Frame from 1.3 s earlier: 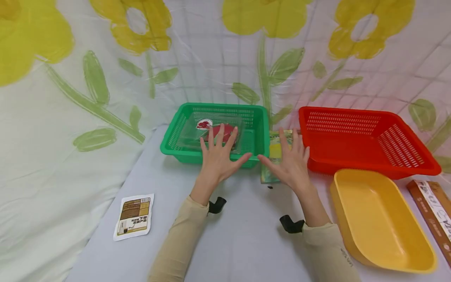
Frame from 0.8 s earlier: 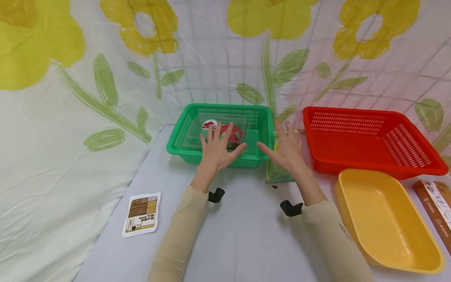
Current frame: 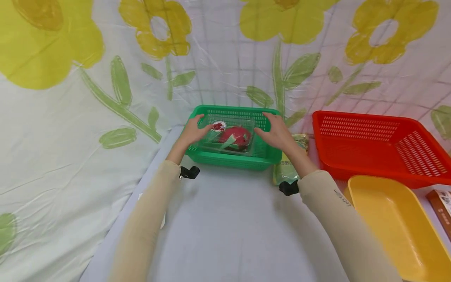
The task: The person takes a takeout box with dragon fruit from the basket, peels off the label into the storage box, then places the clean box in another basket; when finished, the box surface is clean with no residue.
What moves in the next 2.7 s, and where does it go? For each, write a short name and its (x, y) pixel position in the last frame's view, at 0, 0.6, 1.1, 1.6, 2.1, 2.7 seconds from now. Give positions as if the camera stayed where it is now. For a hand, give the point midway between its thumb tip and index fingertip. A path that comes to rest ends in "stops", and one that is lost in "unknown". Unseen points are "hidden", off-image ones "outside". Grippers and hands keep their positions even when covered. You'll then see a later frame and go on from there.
left hand: (205, 119) (203, 122) (202, 125) (202, 127) (201, 128) (199, 123)
right hand: (256, 121) (252, 127) (251, 130) (253, 130) (253, 129) (256, 123)

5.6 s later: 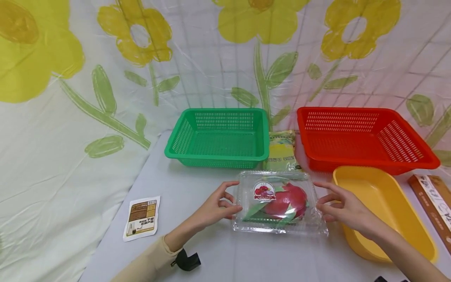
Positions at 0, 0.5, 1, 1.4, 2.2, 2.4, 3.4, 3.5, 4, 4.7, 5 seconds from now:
round red and white fruit label: (264, 193) (265, 191) (265, 191) (264, 192) (264, 192) (264, 192) (264, 192) (264, 192) (264, 192) (264, 187) (268, 184)
left hand: (237, 195) (238, 194) (243, 188) (250, 189) (250, 192) stops
right hand: (313, 195) (314, 194) (310, 189) (314, 180) (278, 169) (269, 172) (259, 184) (259, 184) (262, 182) (264, 178) (269, 176)

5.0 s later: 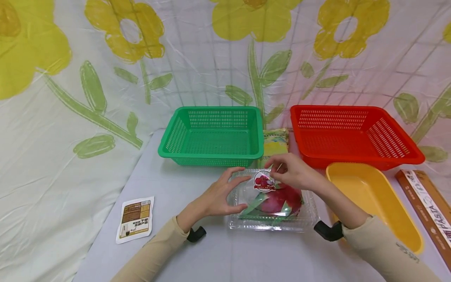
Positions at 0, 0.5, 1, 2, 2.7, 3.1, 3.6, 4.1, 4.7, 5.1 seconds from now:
round red and white fruit label: (264, 182) (274, 178) (287, 175) (333, 175) (348, 180) (347, 188) stops
right hand: (266, 174) (276, 170) (290, 168) (336, 167) (351, 174) (347, 180) (348, 184) (351, 181) (349, 179) (341, 181)

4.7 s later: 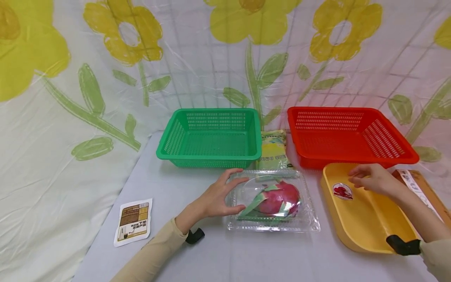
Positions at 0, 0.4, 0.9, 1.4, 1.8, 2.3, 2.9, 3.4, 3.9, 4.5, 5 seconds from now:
clear plastic takeout box with dragon fruit: (271, 201) (271, 200) (271, 201) (272, 201) (272, 201) (274, 200) (274, 201) (274, 201) (273, 201) (280, 184) (294, 160)
left hand: (244, 193) (244, 194) (243, 193) (244, 194) (243, 194) (242, 195) (233, 190) (231, 189) (232, 189) (234, 172) (245, 144)
right hand: (346, 179) (338, 181) (324, 186) (311, 189) (305, 190) (303, 191) (304, 191) (305, 192) (305, 191) (318, 175) (339, 151)

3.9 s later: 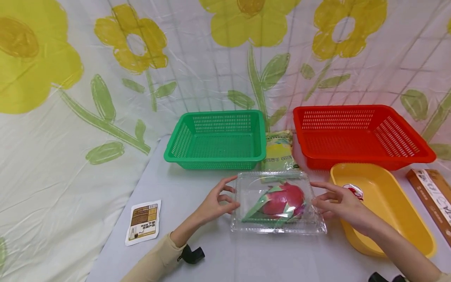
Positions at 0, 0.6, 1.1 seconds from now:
clear plastic takeout box with dragon fruit: (277, 202) (282, 185) (296, 160)
left hand: (235, 191) (236, 173) (246, 146)
right hand: (310, 192) (322, 175) (343, 151)

